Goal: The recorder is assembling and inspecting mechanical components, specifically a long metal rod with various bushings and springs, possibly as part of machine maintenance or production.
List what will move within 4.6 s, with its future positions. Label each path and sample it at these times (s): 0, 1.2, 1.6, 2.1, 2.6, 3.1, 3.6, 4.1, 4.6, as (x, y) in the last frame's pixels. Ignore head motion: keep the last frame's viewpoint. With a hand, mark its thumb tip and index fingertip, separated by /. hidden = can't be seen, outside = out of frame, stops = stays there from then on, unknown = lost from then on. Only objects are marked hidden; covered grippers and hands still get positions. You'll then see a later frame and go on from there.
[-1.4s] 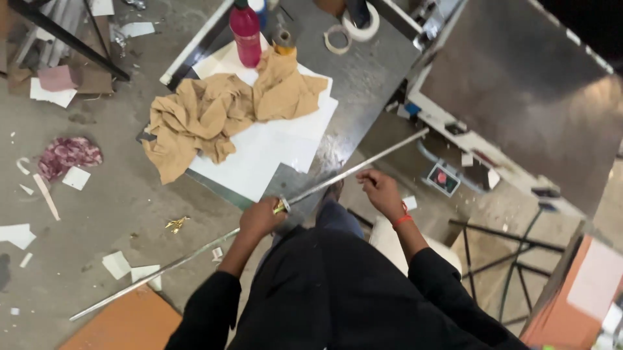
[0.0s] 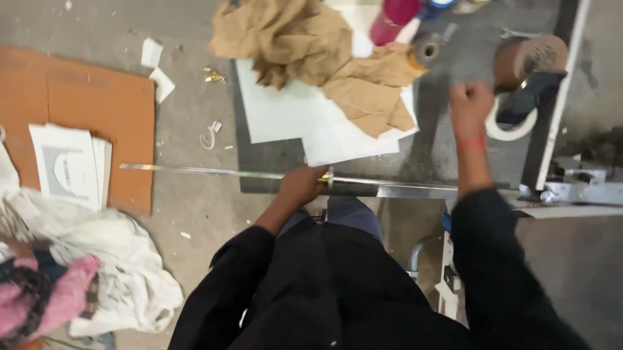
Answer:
long steel rod with flange: (326, 179) (293, 191) (342, 171) (308, 184) (315, 176) (323, 162) (313, 164) (308, 164) (307, 165)
small gold foil roll: (325, 178) (303, 192) (337, 170) (308, 184) (312, 176) (320, 163) (318, 164) stops
black coil spring: hidden (291, 190) (323, 169) (292, 182) (298, 176) (306, 162) (304, 164) stops
cream plastic disc: hidden hidden (331, 169) (302, 183) (306, 175) (313, 162) (311, 163) stops
small metal locking collar: hidden (286, 190) (285, 186) (285, 182) (291, 176) (298, 162) (296, 164) stops
black Allen key: hidden hidden hidden (364, 171) (332, 184) (301, 196) (295, 171) stops
left hand: (323, 184)/(325, 171) (231, 190)/(225, 177) (209, 226)/(206, 218) (233, 196)/(229, 186) (265, 184)/(264, 173) (269, 166)/(269, 164) (267, 167)/(267, 166) stops

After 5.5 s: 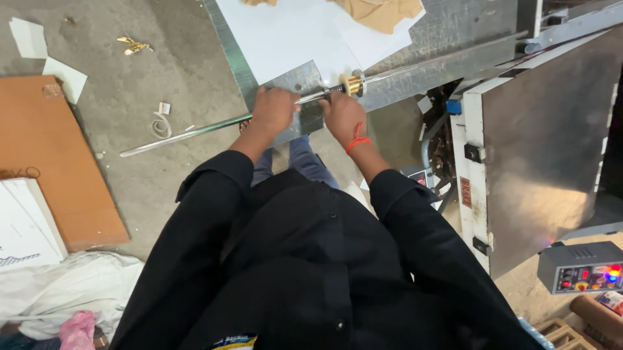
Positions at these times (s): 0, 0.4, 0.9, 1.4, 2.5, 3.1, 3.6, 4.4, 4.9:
long steel rod with flange: (346, 87) (337, 89) (327, 92) (323, 94) (340, 98) (361, 94) (368, 83) stops
small gold foil roll: (354, 85) (353, 86) hidden hidden (356, 95) (297, 107) (100, 139) (286, 82) (320, 72)
black coil spring: (336, 89) (335, 90) (333, 91) (332, 92) hidden hidden hidden (290, 113) (325, 97)
cream plastic disc: (346, 85) (345, 84) (343, 90) (341, 96) hidden hidden hidden (286, 94) (320, 83)
small metal locking collar: (326, 93) (323, 93) (320, 93) (317, 93) hidden hidden hidden (294, 123) (321, 112)
left hand: (296, 107)/(297, 105) (291, 102)/(293, 101) (291, 98)/(294, 95) (287, 97)/(291, 100) (348, 114)/(351, 78) (293, 114)/(289, 99) (107, 154)/(95, 133) (264, 80)/(296, 90) (304, 66)/(323, 79)
right hand: (324, 99)/(332, 102) (332, 100)/(333, 98) (333, 89)/(334, 88) (331, 82)/(330, 83) (376, 102)/(375, 90) (379, 94)/(378, 87) (389, 83)/(389, 83) (386, 83)/(387, 71) (401, 80)/(404, 62)

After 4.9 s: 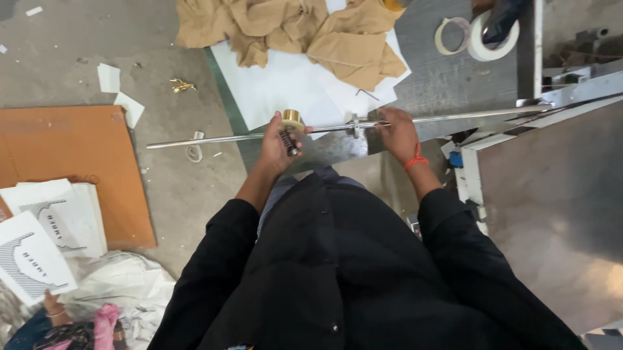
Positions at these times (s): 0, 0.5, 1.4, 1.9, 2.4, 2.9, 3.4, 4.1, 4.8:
small gold foil roll: (292, 117) (320, 128) (342, 138) (363, 133) (404, 116) (412, 96) (425, 21) (420, 25) (414, 30)
large gold foil roll: (393, 3) (393, 3) (393, 3) (393, 3) (393, 3) (393, 3) (393, 3) outside (354, 162)
black coil spring: (287, 140) (307, 146) hidden hidden hidden (285, 71) stops
cream plastic disc: (292, 126) (315, 138) (334, 144) (316, 135) (294, 76) (304, 67) stops
small metal locking collar: (293, 152) (309, 156) hidden hidden hidden (298, 81) stops
left hand: (276, 112)/(296, 123) (309, 121)/(323, 131) (333, 121)/(349, 130) (309, 113)/(335, 131) (308, 84)/(287, 58) (289, 91)/(273, 68) (289, 92)/(253, 67) (280, 99)/(268, 85) (336, 216)/(320, 130)
right hand: (378, 127)/(380, 110) (371, 116)/(372, 103) (342, 129)/(346, 128) (359, 147)/(357, 126) (393, 131)/(408, 103) (405, 97)/(411, 91) (412, 37)/(434, 10) outside (393, 152)/(334, 125)

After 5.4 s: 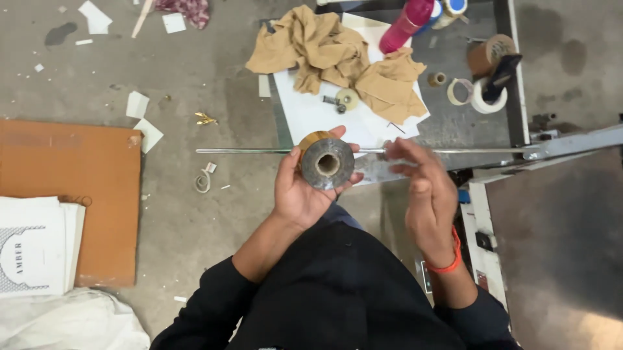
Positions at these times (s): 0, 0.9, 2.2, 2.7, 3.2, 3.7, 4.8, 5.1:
large gold foil roll: (325, 160) (367, 151) (382, 183) (388, 183) (380, 179) (370, 179) (374, 185) (365, 186)
left hand: (295, 145)/(340, 129) (349, 155)/(360, 122) (366, 210)/(365, 154) (367, 210)/(367, 160) (366, 203)/(356, 164) (368, 213)/(358, 146) (374, 224)/(360, 149) (371, 217)/(352, 149)
right hand: (415, 176)/(391, 144) (377, 192)/(417, 122) (374, 219)/(401, 155) (391, 218)/(408, 156) (391, 206)/(397, 152) (384, 211)/(386, 148) (390, 208)/(389, 154) (376, 211)/(388, 181)

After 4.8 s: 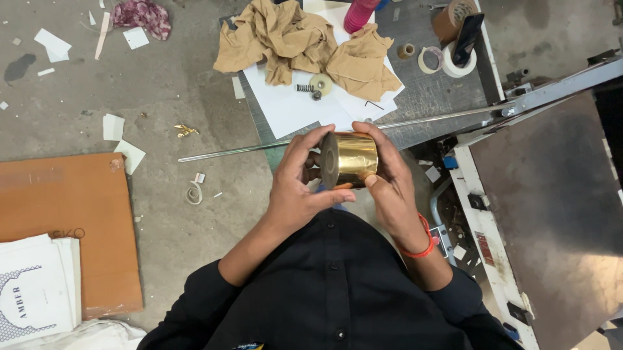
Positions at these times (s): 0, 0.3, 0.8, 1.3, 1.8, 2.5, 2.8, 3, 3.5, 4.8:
large gold foil roll: (349, 160) (341, 162) (340, 162) (320, 158) (301, 147) (323, 134) (331, 138) (338, 141) (353, 148) (283, 227)
left hand: (357, 199)/(332, 128) (353, 193)/(323, 129) (351, 194)/(322, 134) (340, 188)/(297, 133) (322, 175)/(277, 135) (286, 128)/(303, 129) (295, 140)/(309, 136) (303, 142)/(316, 138) (334, 139)/(332, 133) (261, 241)/(274, 212)
right hand: (370, 181)/(360, 127) (356, 185)/(362, 153) (353, 187)/(353, 187) (343, 180)/(350, 172) (314, 154)/(312, 125) (342, 142)/(324, 115) (353, 149)/(330, 126) (360, 150)/(336, 128) (372, 151)/(348, 136) (384, 121)/(384, 118)

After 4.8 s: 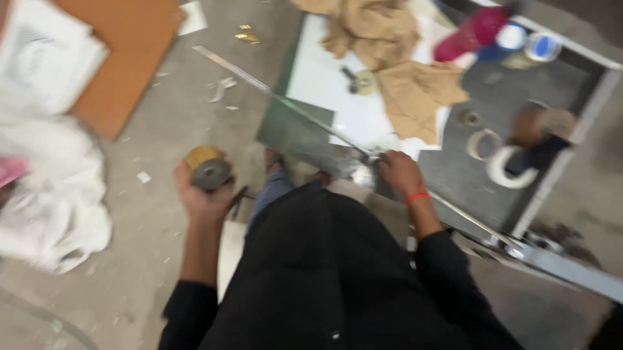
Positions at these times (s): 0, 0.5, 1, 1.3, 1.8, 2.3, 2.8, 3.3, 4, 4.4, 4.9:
long steel rod with flange: (358, 150) (372, 147) (422, 176) (424, 194) (412, 200) (412, 205) (407, 203) (316, 157) (314, 150) (323, 151) (356, 165)
large gold foil roll: (207, 168) (177, 152) (168, 99) (174, 70) (184, 73) (187, 84) (208, 97) (294, 133) (326, 144) (339, 150) (367, 172)
left hand: (178, 162)/(211, 150) (147, 161)/(168, 146) (135, 103)/(158, 96) (141, 70)/(166, 68) (156, 64)/(176, 66) (165, 73)/(181, 85) (187, 91)/(195, 90) (274, 125)/(285, 126) (309, 136)/(317, 139) (319, 140)/(330, 134) (351, 168)/(361, 148)
right hand: (384, 161)/(387, 159) (368, 169)/(374, 165) (418, 197)/(423, 197) (425, 212)/(432, 209) (415, 215)/(423, 211) (417, 218)/(424, 216) (409, 215)/(417, 212) (340, 166)/(346, 166) (341, 161)/(347, 165) (350, 166)/(352, 165) (377, 187)/(372, 182)

